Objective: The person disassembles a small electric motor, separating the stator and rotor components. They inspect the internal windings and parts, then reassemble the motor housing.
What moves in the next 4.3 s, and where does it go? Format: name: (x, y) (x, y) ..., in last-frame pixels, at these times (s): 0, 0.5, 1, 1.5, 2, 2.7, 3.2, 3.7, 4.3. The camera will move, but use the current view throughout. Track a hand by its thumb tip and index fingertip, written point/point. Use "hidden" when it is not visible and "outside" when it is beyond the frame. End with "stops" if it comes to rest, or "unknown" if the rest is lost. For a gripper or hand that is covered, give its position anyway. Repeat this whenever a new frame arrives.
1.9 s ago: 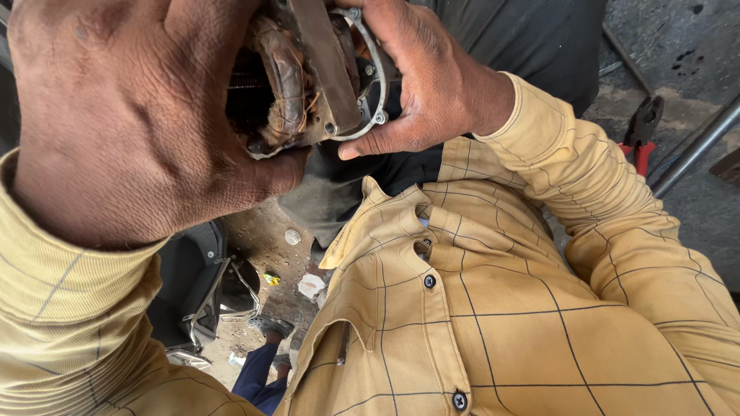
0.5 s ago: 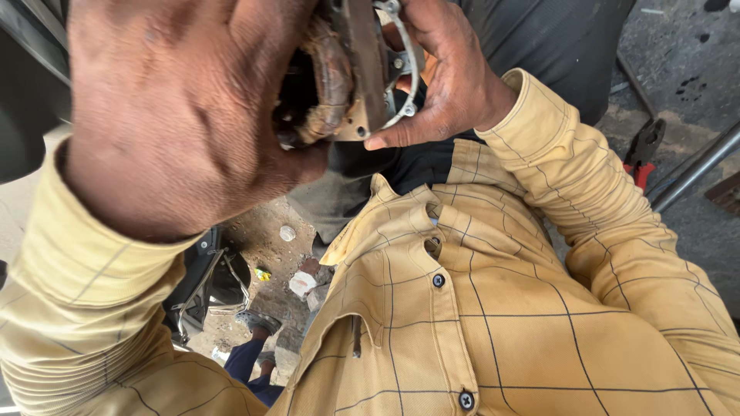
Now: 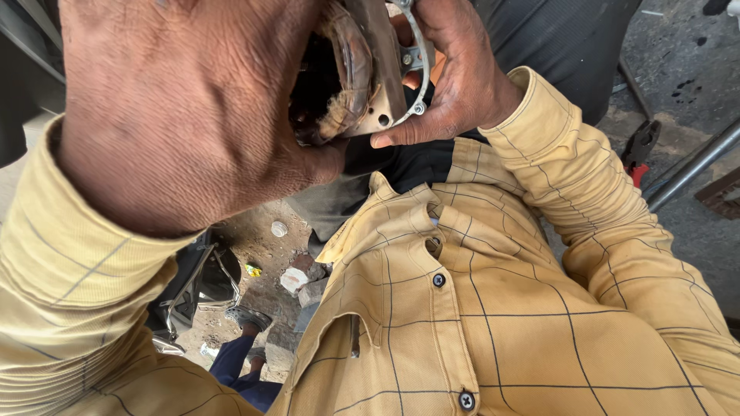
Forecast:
copper-wound stator: hidden (363, 83) (355, 155) hidden hidden hidden hidden hidden hidden
fan motor housing with gearbox: hidden hidden (194, 114) (209, 104) (202, 89) (229, 118) (225, 94) (218, 96) (204, 124)
right hand: (383, 150)/(379, 10) (380, 151)/(372, 2) (382, 152)/(363, 34) (376, 135)/(364, 47) (376, 109)/(366, 38) (394, 79)/(382, 39) (402, 64)/(388, 34) (385, 92)/(367, 51) (389, 113)/(375, 23)

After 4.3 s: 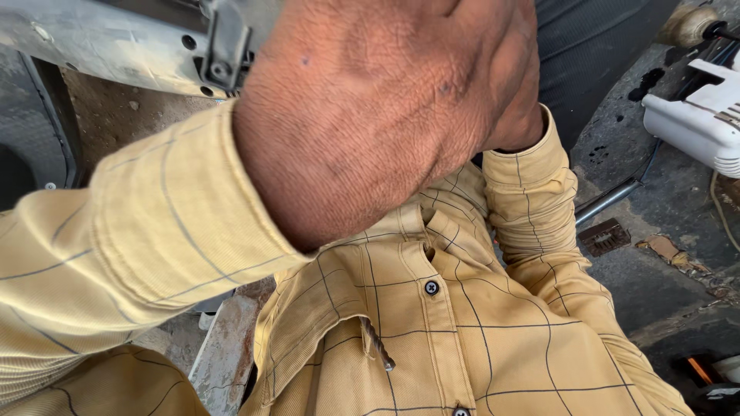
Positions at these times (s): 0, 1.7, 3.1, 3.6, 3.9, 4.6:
round silver end bracket: hidden (467, 75) (556, 37) (543, 36) (538, 29) (541, 15)
rotor with steel shaft: hidden (447, 62) (496, 22) (495, 13) (499, 2) outside
fan motor housing with gearbox: (240, 29) (239, 3) hidden hidden outside outside
right hand: (433, 102)/(482, 2) (419, 153)/outside (458, 143)/outside (443, 129)/outside (428, 118)/outside (429, 107)/outside

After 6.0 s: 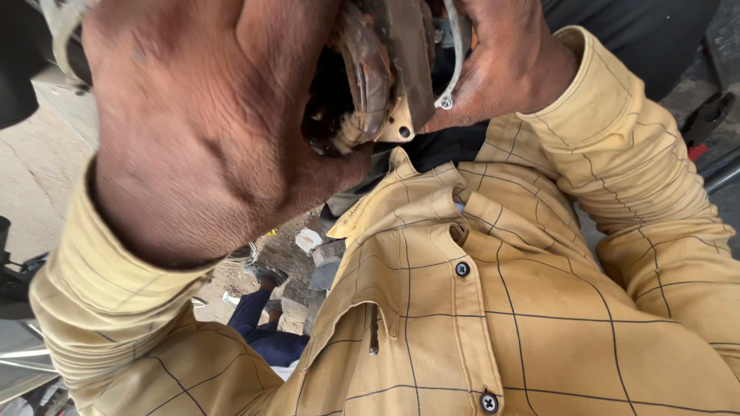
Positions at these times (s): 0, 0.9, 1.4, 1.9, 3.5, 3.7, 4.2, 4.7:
copper-wound stator: (370, 75) (403, 122) (398, 128) (401, 107) hidden hidden hidden outside
round silver end bracket: hidden (456, 40) (453, 45) (451, 49) (443, 72) (442, 76) (409, 100) (399, 101)
rotor with steel shaft: hidden hidden hidden hidden hidden (436, 63) (404, 76) (416, 78)
left hand: (340, 151)/outside (361, 114)/(368, 9) (365, 116)/(380, 16) (376, 115)/(370, 1) unknown

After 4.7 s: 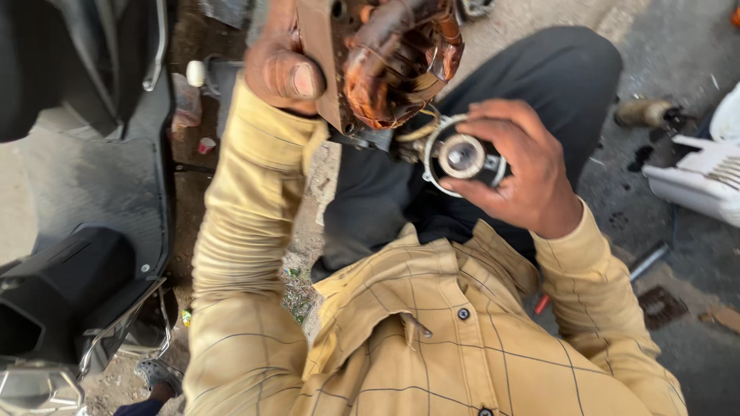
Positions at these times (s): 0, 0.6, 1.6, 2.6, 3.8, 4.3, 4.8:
copper-wound stator: (382, 58) (331, 86) (377, 120) (396, 111) (418, 103) (433, 111) (434, 115)
round silver end bracket: (468, 159) (458, 168) (446, 162) (446, 162) (465, 166) (455, 182) (447, 196)
rotor with steel shaft: (461, 156) (477, 167) (458, 164) (458, 164) (465, 148) hidden hidden
left hand: (369, 124)/outside (314, 106)/outside (320, 179)/(376, 25) (358, 171)/(352, 27) (360, 140)/(342, 8) stops
right hand: (445, 184)/(468, 128) (448, 188)/(477, 139) (383, 273)/(377, 158) (494, 164)/(516, 117) (441, 174)/(456, 113) (450, 176)/(448, 118) (443, 178)/(439, 115)

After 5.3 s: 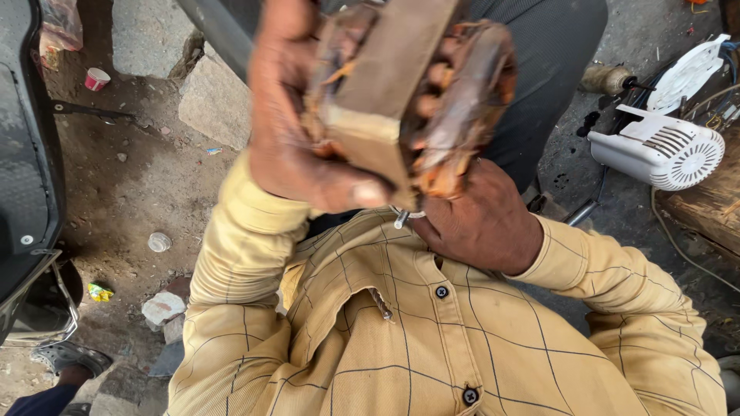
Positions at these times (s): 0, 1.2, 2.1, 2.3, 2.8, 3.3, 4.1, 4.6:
copper-wound stator: (407, 98) (544, 37) (537, 35) (543, 36) (552, 23) (544, 3) (526, 52) (502, 78)
round silver end bracket: (407, 216) (444, 152) (444, 152) (444, 152) (444, 152) (422, 150) (460, 84) (478, 98)
rotor with steel shaft: hidden (461, 155) (587, 166) (522, 174) hidden hidden hidden hidden
left hand: (381, 191)/outside (543, 92)/outside (534, 84)/(515, 7) (533, 80)/outside (533, 69)/outside (531, 61)/outside (475, 115)/outside (474, 118)/outside
right hand: (408, 217)/(417, 180) (444, 163)/(461, 124) (563, 191)/(587, 163) (510, 186)/(519, 168) (534, 152)/(546, 135) (462, 123)/(448, 96) (514, 61)/(473, 32) (526, 64)/(491, 34)

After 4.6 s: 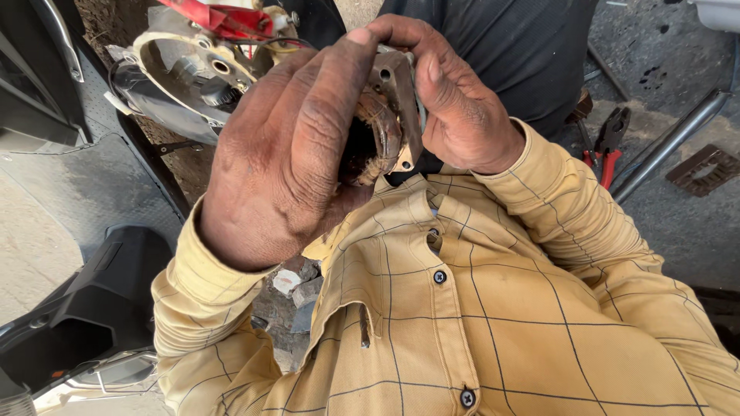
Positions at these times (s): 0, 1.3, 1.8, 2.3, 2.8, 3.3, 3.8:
copper-wound stator: (382, 121) (391, 109) (402, 84) (415, 69) (423, 58) (385, 44) (400, 84)
round silver end bracket: (416, 102) (412, 41) (405, 12) (442, 77) outside outside outside
rotor with steel shaft: hidden hidden hidden hidden hidden (505, 201) (349, 191)
left hand: (368, 175)/(346, 39) (274, 197)/(196, 160) (427, 250)/(446, 227) (586, 162)/(594, 149) (579, 143)/(586, 135) (497, 196)/(513, 190) (360, 220)/(337, 159)
right hand: (431, 70)/(379, 43) (470, 64)/(403, 34) (476, 19)/(419, 32) (457, 1)/(387, 26) outside/(411, 6) outside (478, 24)/(410, 0)

